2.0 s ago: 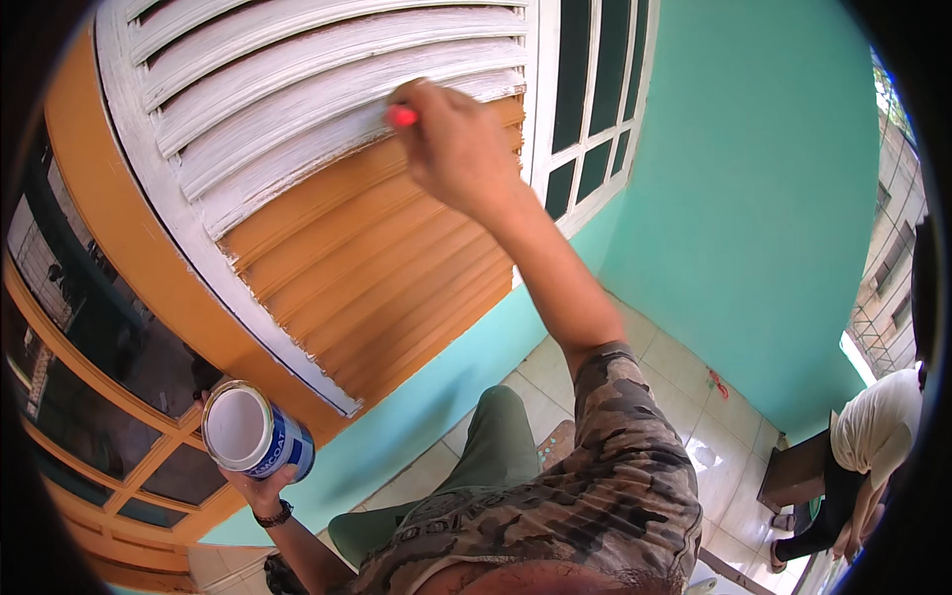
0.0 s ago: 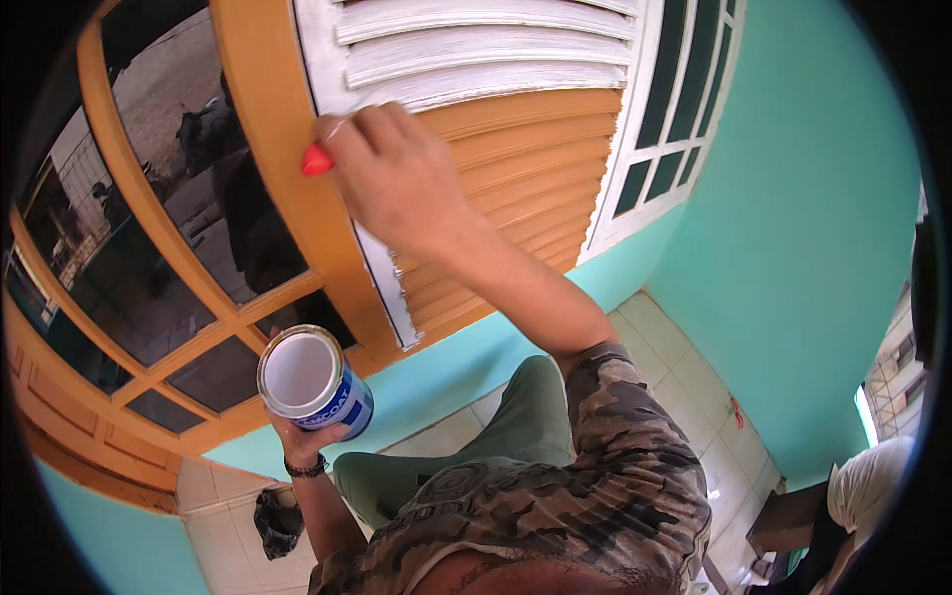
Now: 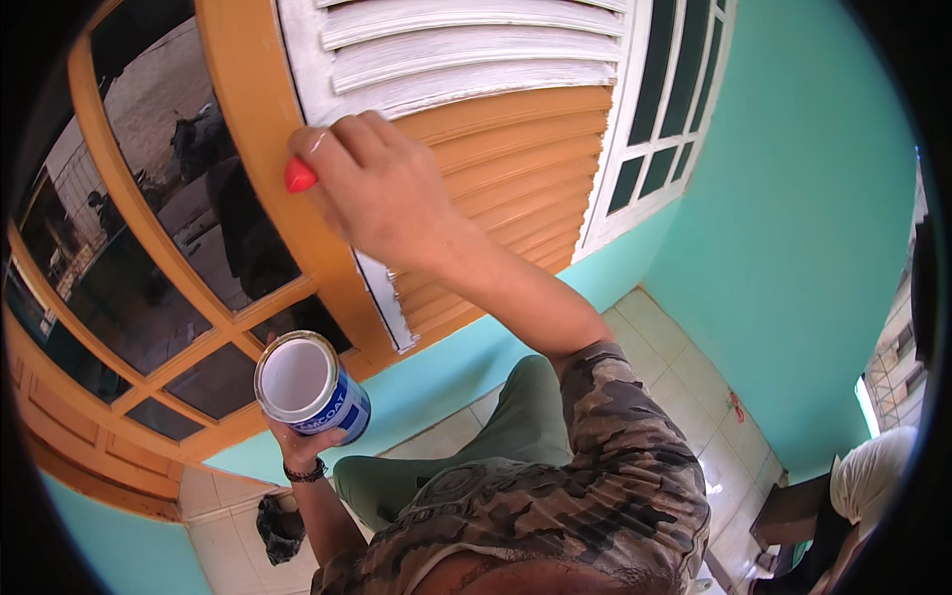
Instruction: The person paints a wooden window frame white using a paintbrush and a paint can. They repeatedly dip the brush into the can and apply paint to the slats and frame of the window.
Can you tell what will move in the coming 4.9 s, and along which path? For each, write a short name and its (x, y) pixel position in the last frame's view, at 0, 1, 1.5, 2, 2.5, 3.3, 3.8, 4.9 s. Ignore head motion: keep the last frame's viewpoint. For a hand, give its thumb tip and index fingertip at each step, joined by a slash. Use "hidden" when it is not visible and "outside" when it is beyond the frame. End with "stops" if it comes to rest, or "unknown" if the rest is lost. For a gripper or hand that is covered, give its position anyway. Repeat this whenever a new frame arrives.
paintbrush with red-tipped wooden handle: (308, 167) (492, 131) (579, 101) (522, 110) (652, 111) (621, 102) (635, 104) (645, 108)
blue can of white paint: (311, 388) (345, 378) (339, 403) (342, 426) (363, 415) (379, 424) (377, 441) (399, 418)
left hand: (341, 431)/(283, 354) (360, 428)/(310, 356) (362, 449)/(308, 381) (372, 469)/(320, 403) (387, 463)/(336, 392) (401, 471)/(350, 403) (401, 489)/(351, 420) (418, 467)/(365, 393)
right hand: (330, 159)/(317, 133) (499, 134)/(507, 120) (569, 104)/(581, 97) (536, 119)/(545, 110) (645, 107)/(656, 110) (627, 95)/(633, 100) (646, 96)/(647, 97) (652, 108)/(657, 113)

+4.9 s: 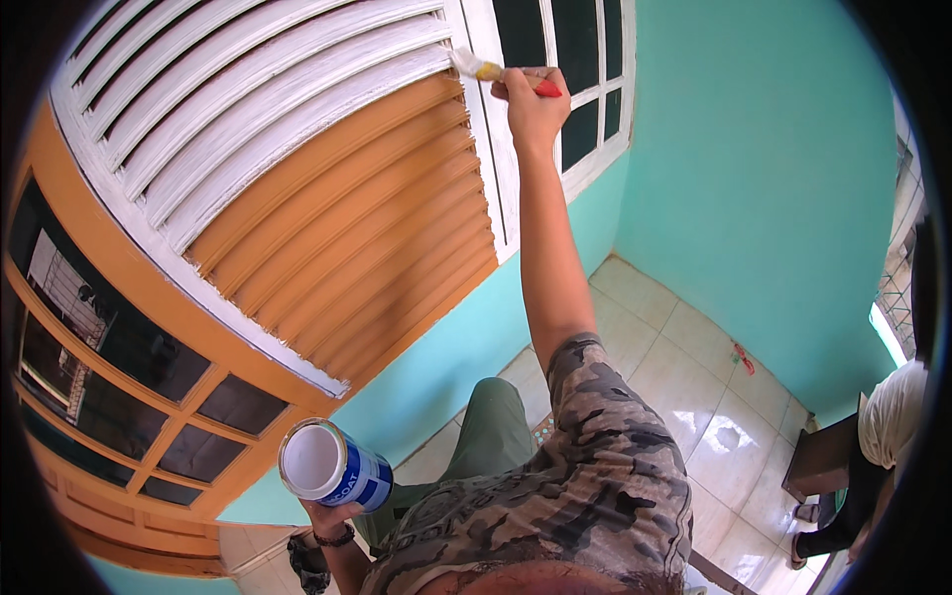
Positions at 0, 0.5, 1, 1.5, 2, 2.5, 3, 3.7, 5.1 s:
paintbrush with red-tipped wooden handle: (506, 76) (446, 174) (321, 440) (290, 471) (289, 467) (277, 457) stops
blue can of white paint: (333, 467) (327, 432) (311, 454) (302, 472) (301, 471) (296, 470) (302, 472) (298, 472) (302, 465)
left hand: (353, 511)/(303, 448) (363, 470)/(307, 412) (342, 471)/(267, 435) (325, 474)/(258, 457) (324, 472)/(260, 455) (317, 472)/(257, 459) (324, 475)/(262, 459) (323, 478)/(261, 460) (329, 482)/(264, 456)
right hand: (513, 73)/(524, 77) (460, 179)/(477, 164) (339, 450)/(321, 439) (299, 480)/(281, 472) (293, 471)/(283, 462) (280, 470)/(275, 455) (287, 463)/(274, 451) (289, 463)/(280, 464) (295, 449)/(284, 460)

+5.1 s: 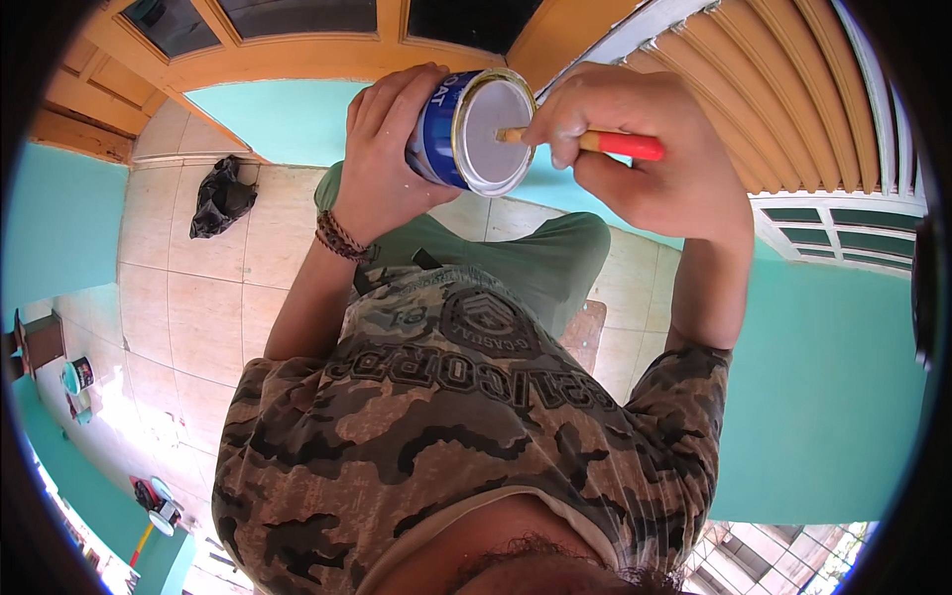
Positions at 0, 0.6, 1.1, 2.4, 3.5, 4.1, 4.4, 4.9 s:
paintbrush with red-tipped wooden handle: (573, 138) (620, 160) (604, 178) (569, 133) (628, 148) (725, 185) (823, 130) (864, 114)
blue can of white paint: (472, 132) (479, 142) (486, 152) (473, 154) (492, 125) (482, 53) outside outside
left hand: (458, 176)/(446, 72) (463, 179)/(458, 80) (466, 185)/(464, 88) (452, 189)/(447, 95) (476, 164)/(461, 67) (509, 141)/(458, 10) (459, 99)/outside (463, 71)/outside
right hand: (595, 153)/(583, 152) (647, 176)/(649, 178) (627, 186)/(624, 193) (572, 147)/(585, 130) (637, 138)/(657, 142) (740, 207)/(743, 210) (832, 156)/(846, 167) (865, 120)/(881, 154)

